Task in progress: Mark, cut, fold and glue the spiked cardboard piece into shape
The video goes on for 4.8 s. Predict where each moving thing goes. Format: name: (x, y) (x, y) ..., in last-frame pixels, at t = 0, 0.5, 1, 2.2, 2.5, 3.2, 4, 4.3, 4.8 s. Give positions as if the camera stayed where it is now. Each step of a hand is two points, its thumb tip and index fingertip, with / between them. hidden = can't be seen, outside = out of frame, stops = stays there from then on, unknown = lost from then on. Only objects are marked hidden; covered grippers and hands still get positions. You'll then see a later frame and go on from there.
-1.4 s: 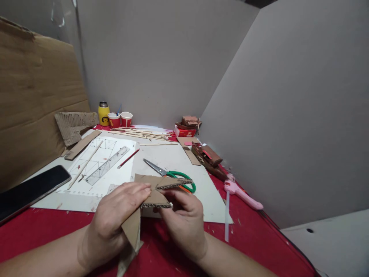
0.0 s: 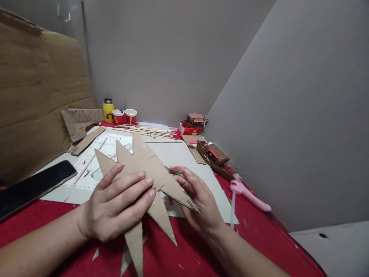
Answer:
spiked cardboard piece: (144, 178) (186, 143) (164, 161) (209, 138) (205, 140) (241, 129) (265, 127) (216, 136) (180, 164)
scissors with green and orange handles: (175, 174) (175, 174) (175, 174) (175, 174) (175, 174) (175, 174) (169, 166) (156, 148) (148, 136)
triangular cardboard scrap: (127, 258) (127, 258) hidden (124, 196) (99, 218) hidden hidden hidden (91, 213)
triangular cardboard scrap: hidden hidden (117, 202) (124, 199) (100, 215) (101, 213) stops
left hand: (138, 198)/(153, 197) (141, 189)/(143, 180) (129, 250)/(138, 245) (130, 208)/(133, 194) (110, 203)/(119, 196) (148, 199)/(144, 201) (167, 167)/(161, 167) (154, 151)/(152, 148) (143, 128)/(141, 130)
right hand: (183, 169)/(172, 175) (192, 161)/(191, 165) (177, 176)/(179, 186) (220, 158)/(217, 165) (213, 158)/(211, 162) (241, 158)/(247, 162) (255, 150)/(252, 156) (223, 157)/(221, 163) (203, 176)/(195, 168)

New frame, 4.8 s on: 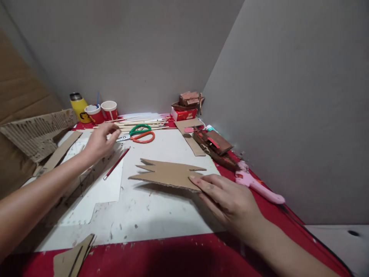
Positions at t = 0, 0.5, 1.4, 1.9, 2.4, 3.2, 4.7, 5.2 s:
spiked cardboard piece: (170, 175) (165, 193) (173, 213) (170, 213) (168, 217) (165, 195) (166, 186) (167, 195)
left hand: (119, 132)/(119, 132) (148, 217)/(157, 213) (155, 189)/(153, 193) (153, 191)/(152, 194) (154, 193)/(151, 200) (156, 180)/(149, 182) (153, 254)/(170, 243) (153, 227)/(163, 217)
right hand: (200, 188)/(188, 179) (192, 207)/(181, 205) (182, 185)/(181, 188) (184, 173)/(179, 188) (182, 199)/(182, 201) (192, 201)/(179, 189) (192, 199)/(181, 198) (189, 220)/(178, 218)

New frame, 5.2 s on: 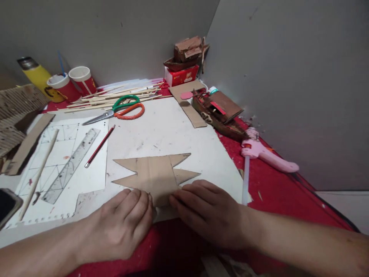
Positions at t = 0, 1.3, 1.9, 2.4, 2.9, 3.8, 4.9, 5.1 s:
spiked cardboard piece: (156, 179) (153, 177) (153, 176) (153, 175) (153, 172) stops
left hand: (140, 218)/(153, 204) (132, 224)/(146, 206) (138, 219)/(152, 202) (146, 219)/(155, 205) (146, 210)/(154, 198) (147, 200)/(147, 210) (142, 185)/(141, 194) (146, 188)/(144, 196)
right hand: (181, 206)/(170, 203) (179, 208)/(165, 201) (179, 209)/(166, 202) (171, 205)/(161, 198) (170, 203)/(162, 198) (167, 199)/(161, 200) (164, 183)/(160, 189) (161, 186)/(162, 190)

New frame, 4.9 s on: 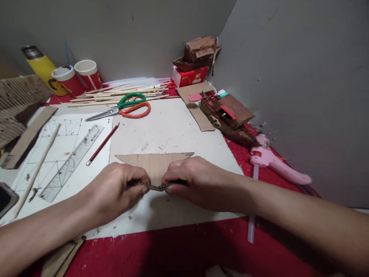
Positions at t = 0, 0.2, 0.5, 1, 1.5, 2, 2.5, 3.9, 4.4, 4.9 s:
spiked cardboard piece: (156, 173) (156, 174) (157, 170) (164, 171) (161, 169) (155, 178) (152, 187) (150, 180) (153, 186) (153, 182)
left hand: (146, 187)/(144, 197) (150, 192)/(147, 199) (154, 185)/(145, 197) (156, 183)/(143, 197) (154, 183)/(147, 195) (140, 209)/(150, 200) (120, 231)/(134, 211) (144, 200)/(151, 203) (143, 204)/(144, 209) (149, 199)/(142, 211)
right hand: (169, 186)/(164, 193) (166, 190)/(167, 194) (164, 185)/(167, 191) (186, 181)/(183, 185) (181, 181)/(181, 177) (173, 196)/(170, 203) (170, 210)/(161, 212) unknown

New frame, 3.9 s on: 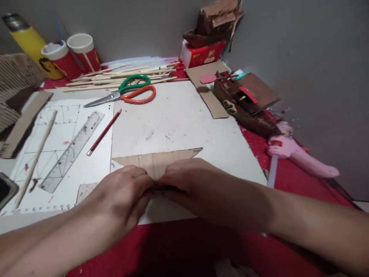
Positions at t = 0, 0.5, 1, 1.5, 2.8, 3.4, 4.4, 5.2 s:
spiked cardboard piece: (156, 172) (159, 177) (159, 174) (156, 171) (153, 179) (152, 170) (155, 185) (155, 187)
left hand: (150, 192)/(157, 196) (149, 196)/(150, 201) (155, 192)/(147, 204) (156, 189)/(148, 197) (142, 194)/(138, 194) (129, 154)/(128, 145) (138, 164)/(141, 159) (138, 174)/(137, 170)

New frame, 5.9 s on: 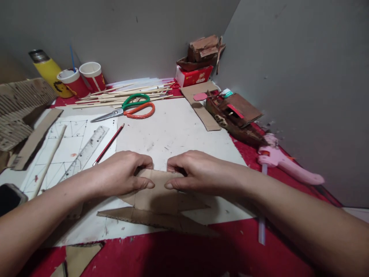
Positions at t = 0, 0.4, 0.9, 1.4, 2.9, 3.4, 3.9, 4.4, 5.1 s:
spiked cardboard piece: (157, 198) (156, 198) (155, 199) (156, 201) (156, 207) (156, 210) (155, 215) (156, 221) (156, 162)
left hand: (151, 185)/(145, 182) (152, 185)/(145, 182) (148, 181)/(142, 182) (148, 179)/(143, 186) (136, 192)/(135, 197) (146, 190)/(139, 200) (142, 196)/(139, 206) (141, 200)/(147, 194) (139, 140)/(162, 141)
right hand: (168, 186)/(177, 183) (166, 187)/(172, 183) (165, 185)/(169, 186) (166, 186)/(166, 188) (173, 191)/(180, 197) (169, 191)/(170, 194) (174, 190)/(173, 201) (174, 198)/(175, 209) (179, 175)/(164, 173)

